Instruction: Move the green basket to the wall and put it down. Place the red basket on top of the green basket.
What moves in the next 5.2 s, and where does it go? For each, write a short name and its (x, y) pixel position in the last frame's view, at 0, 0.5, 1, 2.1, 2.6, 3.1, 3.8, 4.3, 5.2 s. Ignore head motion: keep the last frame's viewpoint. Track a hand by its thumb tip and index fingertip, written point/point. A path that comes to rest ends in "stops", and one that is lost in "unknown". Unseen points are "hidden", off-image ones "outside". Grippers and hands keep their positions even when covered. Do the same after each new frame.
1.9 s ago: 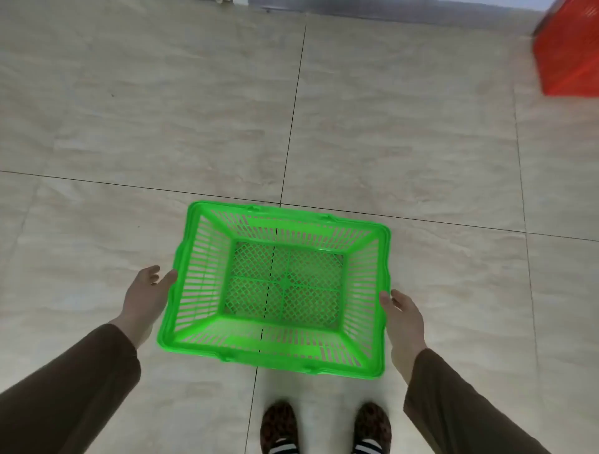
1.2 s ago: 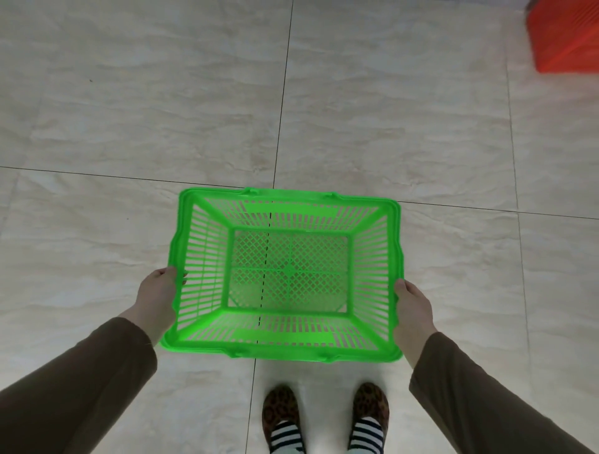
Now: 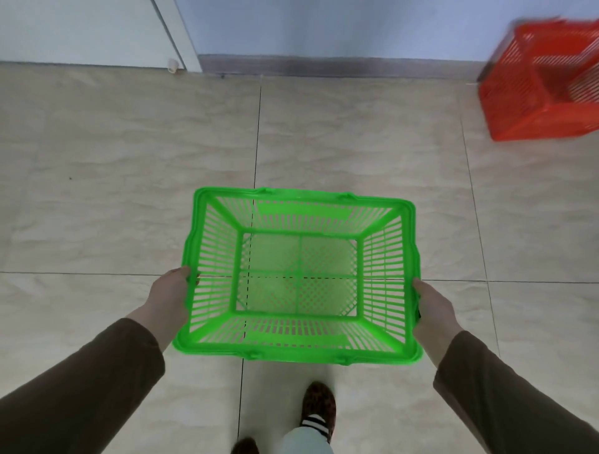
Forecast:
green plastic basket: (299, 275) (298, 219) (309, 169) (329, 79) (329, 78) (324, 77) (338, 58) stops
left hand: (189, 268)/(200, 271) (193, 206)/(205, 213) (210, 156)/(218, 164) (244, 71)/(248, 79) unknown
right hand: (411, 280)/(403, 283) (405, 224)/(399, 230) (412, 169)/(405, 178) (419, 64)/(414, 77) (411, 53)/(405, 64) (397, 63)/(394, 71) (403, 51)/(406, 63) (448, 48)/(454, 67) (571, 162)/(569, 180)

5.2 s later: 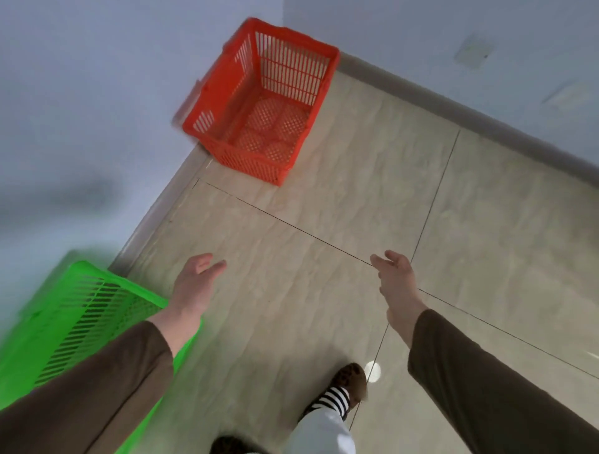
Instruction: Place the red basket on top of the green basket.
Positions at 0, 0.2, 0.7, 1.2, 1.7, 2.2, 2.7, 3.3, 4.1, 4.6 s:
left hand: (226, 263)/(215, 256) (263, 249)/(252, 243) (329, 208)/(313, 203) (350, 164)/(334, 162) (376, 122)/(356, 126) (377, 92)/(356, 100) (351, 63)/(335, 72) (322, 60)/(309, 76) (250, 98)/(246, 114) (232, 133)/(232, 153)
right hand: (372, 252)/(383, 250) (408, 254)/(416, 256) (458, 229)/(461, 234) (463, 186)/(467, 195) (483, 134)/(485, 146) (469, 87)/(470, 98) (440, 33)/(441, 45) (381, 7)/(378, 17) (309, 5)/(309, 9) (290, 24)/(292, 39)

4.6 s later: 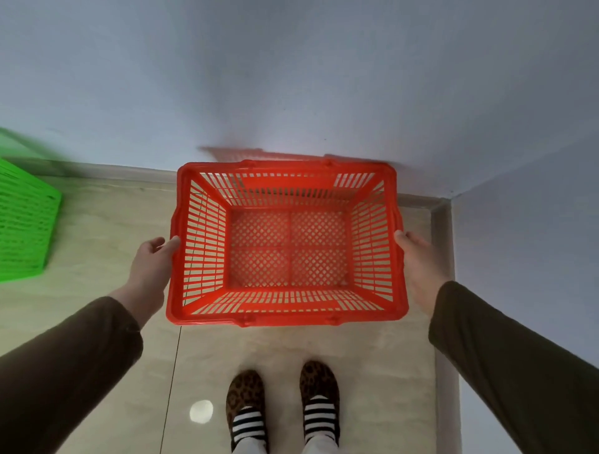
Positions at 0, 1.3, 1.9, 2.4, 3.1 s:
red plastic basket: (288, 245) (217, 272) (77, 336) outside outside
left hand: (175, 233)/(170, 237) (39, 323)/(69, 323) outside outside outside
right hand: (398, 229)/(386, 238) (351, 214)/(335, 227) (197, 204)/(194, 230) (71, 271)/(84, 294) outside

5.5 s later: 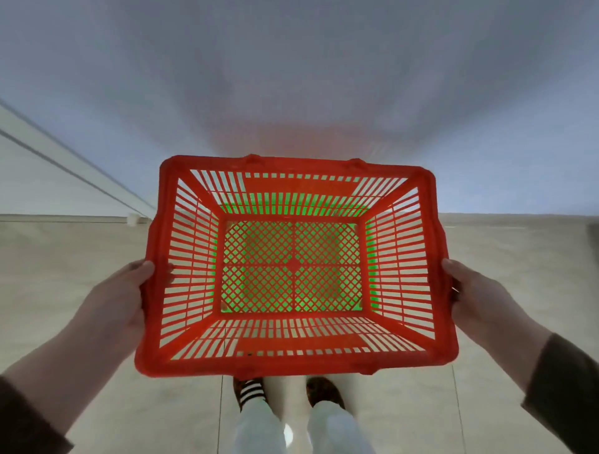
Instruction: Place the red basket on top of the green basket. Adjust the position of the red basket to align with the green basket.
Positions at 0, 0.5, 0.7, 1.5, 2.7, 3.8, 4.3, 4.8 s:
red plastic basket: (295, 265) (291, 242) (290, 244) (290, 256) (282, 252) (282, 256) (283, 253) (291, 256)
left hand: (146, 263)/(156, 260) (177, 239)/(189, 238) (185, 241)/(195, 240) (208, 256)/(210, 253) (212, 218)/(199, 213) (221, 201)/(224, 208) (240, 198)/(233, 192) (289, 195)/(277, 194)
right hand: (444, 258)/(432, 262) (415, 242)/(400, 244) (403, 242)/(390, 245) (377, 251)/(371, 253) (285, 209)/(288, 198) (242, 199)/(240, 201) (264, 198)/(266, 191) (303, 198)/(310, 199)

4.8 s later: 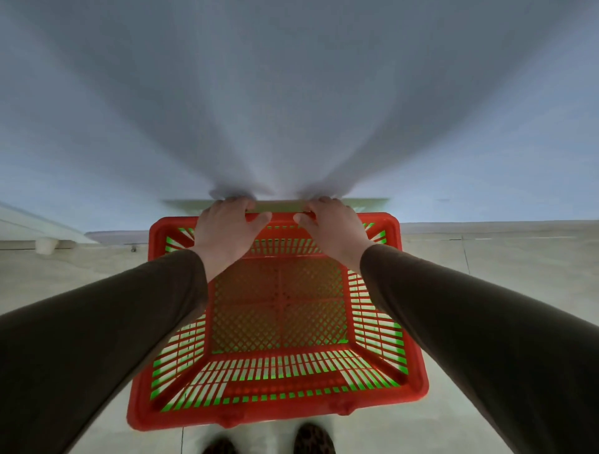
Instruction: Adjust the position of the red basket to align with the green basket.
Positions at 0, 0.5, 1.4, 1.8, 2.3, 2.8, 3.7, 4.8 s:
red plastic basket: (279, 311) (281, 310) (298, 313) (307, 307) (304, 309) (313, 323) (324, 329) (304, 320)
left hand: (272, 210)/(254, 208) (276, 211)/(257, 213) (377, 220)/(361, 204) (403, 214)/(368, 231) (404, 213)/(371, 212) (456, 327)/(443, 292) (423, 348)/(392, 326) (339, 401)/(334, 384)
right hand: (297, 213)/(307, 214) (296, 214)/(309, 223) (401, 243)/(407, 235) (398, 245)/(382, 252) (404, 240)/(393, 250) (442, 344)/(432, 338) (417, 362)/(401, 359) (375, 399)/(365, 387)

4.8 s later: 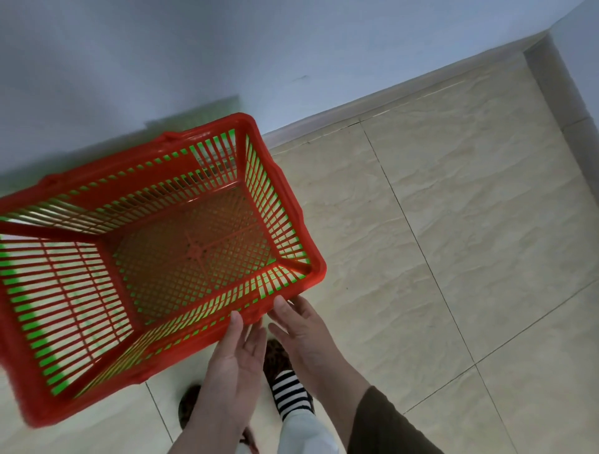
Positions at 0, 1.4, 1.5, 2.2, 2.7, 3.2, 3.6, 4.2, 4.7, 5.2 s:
green plastic basket: (173, 257) (173, 257) (173, 257) (173, 257) (173, 257) (173, 257) (173, 257) (173, 257) (178, 257) (200, 257)
red plastic basket: (168, 257) (148, 262) (148, 262) (142, 261) (143, 261) (154, 256) (155, 257) (145, 262) (151, 262) (183, 261)
left hand: (238, 314)/(244, 302) (117, 376)/(133, 350) (121, 374)/(133, 353) (122, 377)/(135, 355) outside/(18, 403) (10, 377)/(43, 358) (9, 373)/(39, 357) outside outside/(22, 304) outside/(37, 298)
right hand: (272, 298)/(272, 291) (170, 345)/(182, 330) (171, 347)/(181, 333) (177, 345)/(184, 332) (32, 421)/(104, 391) (50, 405)/(75, 390) (39, 410)/(67, 399) (237, 200)/(265, 171) (286, 189)/(275, 209) (330, 199)/(313, 215)

